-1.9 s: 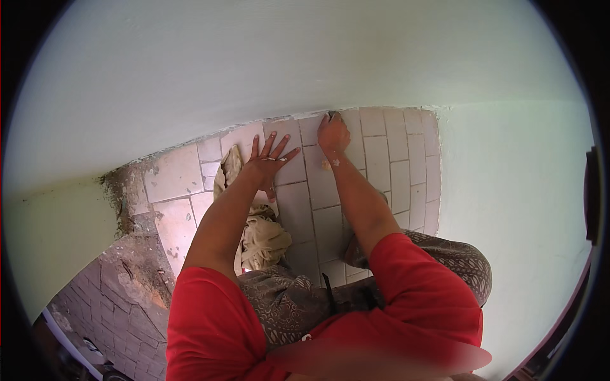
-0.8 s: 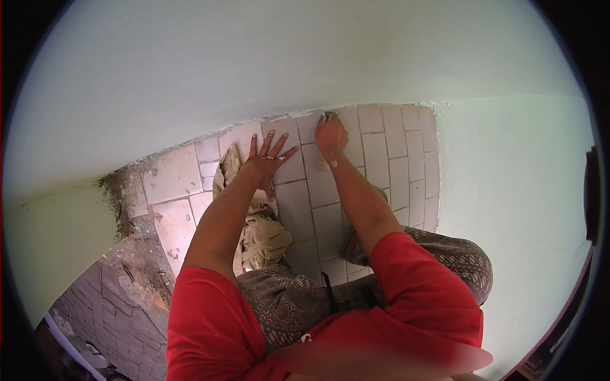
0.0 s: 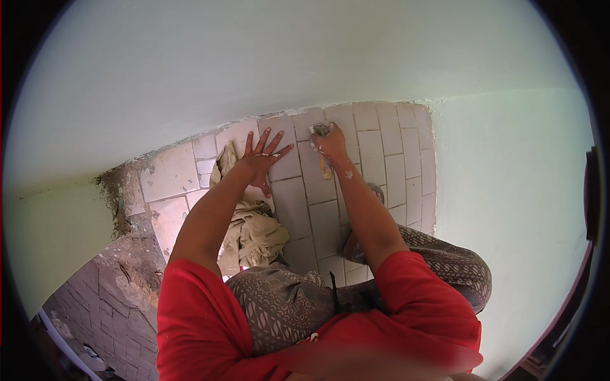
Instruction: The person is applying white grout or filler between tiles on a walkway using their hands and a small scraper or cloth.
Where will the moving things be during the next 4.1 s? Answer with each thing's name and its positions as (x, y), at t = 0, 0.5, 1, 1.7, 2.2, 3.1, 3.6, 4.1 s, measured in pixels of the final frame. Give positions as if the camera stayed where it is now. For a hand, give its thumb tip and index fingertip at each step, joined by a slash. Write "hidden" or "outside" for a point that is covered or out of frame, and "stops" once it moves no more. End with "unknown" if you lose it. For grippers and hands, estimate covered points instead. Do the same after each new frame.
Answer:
scraper with yellow handle: (322, 152) (334, 137) (326, 125) (328, 110) (339, 131) (327, 133) (326, 124) (331, 126)
right hand: (318, 127)/(322, 128) (328, 142)/(329, 135) (322, 124)/(322, 124) (323, 119)/(322, 117) (333, 120)/(339, 121) (324, 117)/(331, 117) stops

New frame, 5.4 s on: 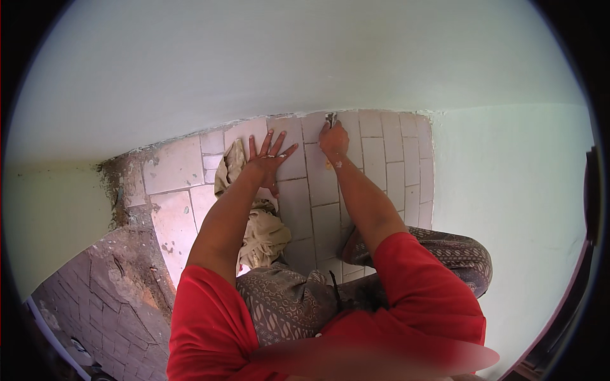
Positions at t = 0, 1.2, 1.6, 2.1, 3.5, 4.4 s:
scraper with yellow handle: (330, 140) (309, 143) (312, 141) (303, 144) (317, 143) (303, 144)
right hand: (325, 125)/(332, 128) (311, 120)/(319, 122) (306, 119)/(314, 119) (301, 121)/(309, 119) (314, 121)/(321, 121) (299, 121)/(308, 121)

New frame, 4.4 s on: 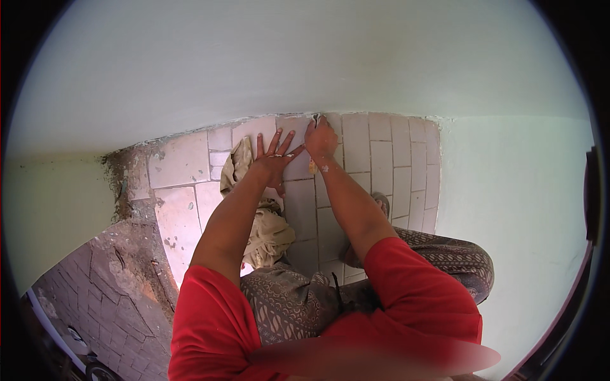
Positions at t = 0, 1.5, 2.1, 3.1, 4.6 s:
scraper with yellow handle: (315, 144) (344, 146) (339, 142) (343, 140) (344, 141)
right hand: (311, 121)/(320, 121) (341, 123)/(346, 125) (340, 120)/(346, 120) (343, 118)/(349, 118) (350, 118)/(356, 121)

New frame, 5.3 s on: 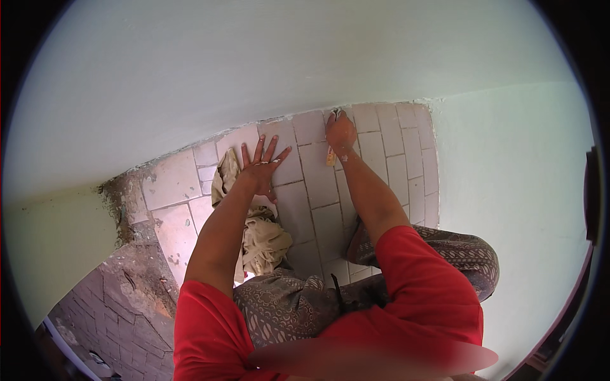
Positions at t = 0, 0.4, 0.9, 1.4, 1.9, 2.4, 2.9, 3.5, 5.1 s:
scraper with yellow handle: (333, 138) (350, 145) (335, 137) (329, 143) (350, 134) (343, 122) (344, 137) (337, 136) (336, 137)
right hand: (328, 116)/(335, 117) (347, 122)/(350, 125) (326, 121)/(332, 117) (324, 120)/(329, 118) (339, 122)/(345, 117) (338, 121)/(340, 115) (338, 118)/(343, 118) (338, 114)/(342, 117) (330, 115)/(335, 119)

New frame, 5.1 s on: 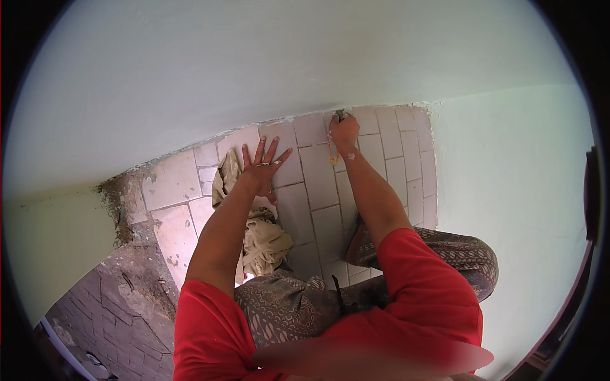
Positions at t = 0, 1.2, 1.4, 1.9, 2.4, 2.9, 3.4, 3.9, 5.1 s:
scraper with yellow handle: (336, 137) (332, 145) (306, 174) (320, 210) stops
beige cloth rag: (255, 226) (255, 226) (255, 226) (254, 235) (265, 222) (308, 210) (333, 203) (304, 213) (313, 206)
right hand: (331, 116)/(335, 119) (326, 142)/(334, 131) (302, 177)/(305, 162) (235, 198)/(239, 191) (269, 182)/(260, 183) (366, 143)/(364, 141) (371, 138)/(378, 138) (290, 144)/(291, 134) (307, 130)/(309, 122)

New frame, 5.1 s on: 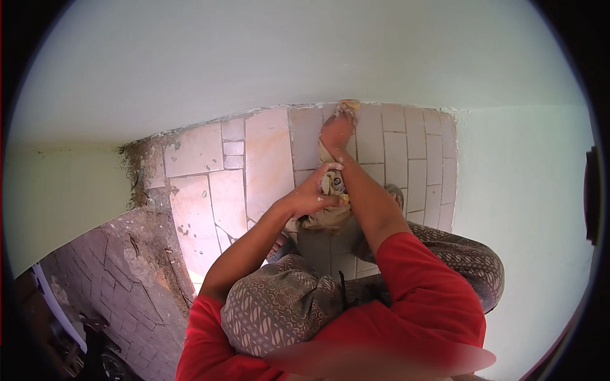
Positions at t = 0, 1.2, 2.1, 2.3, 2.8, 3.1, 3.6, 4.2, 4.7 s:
beige cloth rag: (331, 190) (271, 226) (260, 212) (261, 238) (257, 243) (257, 234) (250, 245) (291, 236) (267, 227)
left hand: (339, 203)/(340, 171) (279, 234)/(281, 208) (268, 236)/(263, 206) (263, 249)/(258, 225) (268, 258)/(264, 237) (266, 232)/(254, 211) (261, 245)/(252, 226) (305, 244)/(304, 225) (282, 239)/(272, 213)
right hand: (335, 116)/(338, 109) (250, 170)/(242, 162) (250, 147)/(241, 132) (219, 192)/(216, 173) (256, 168)/(255, 155) (218, 167)/(219, 151) (203, 198)/(194, 194) (294, 150)/(299, 135) (319, 198)/(310, 175)

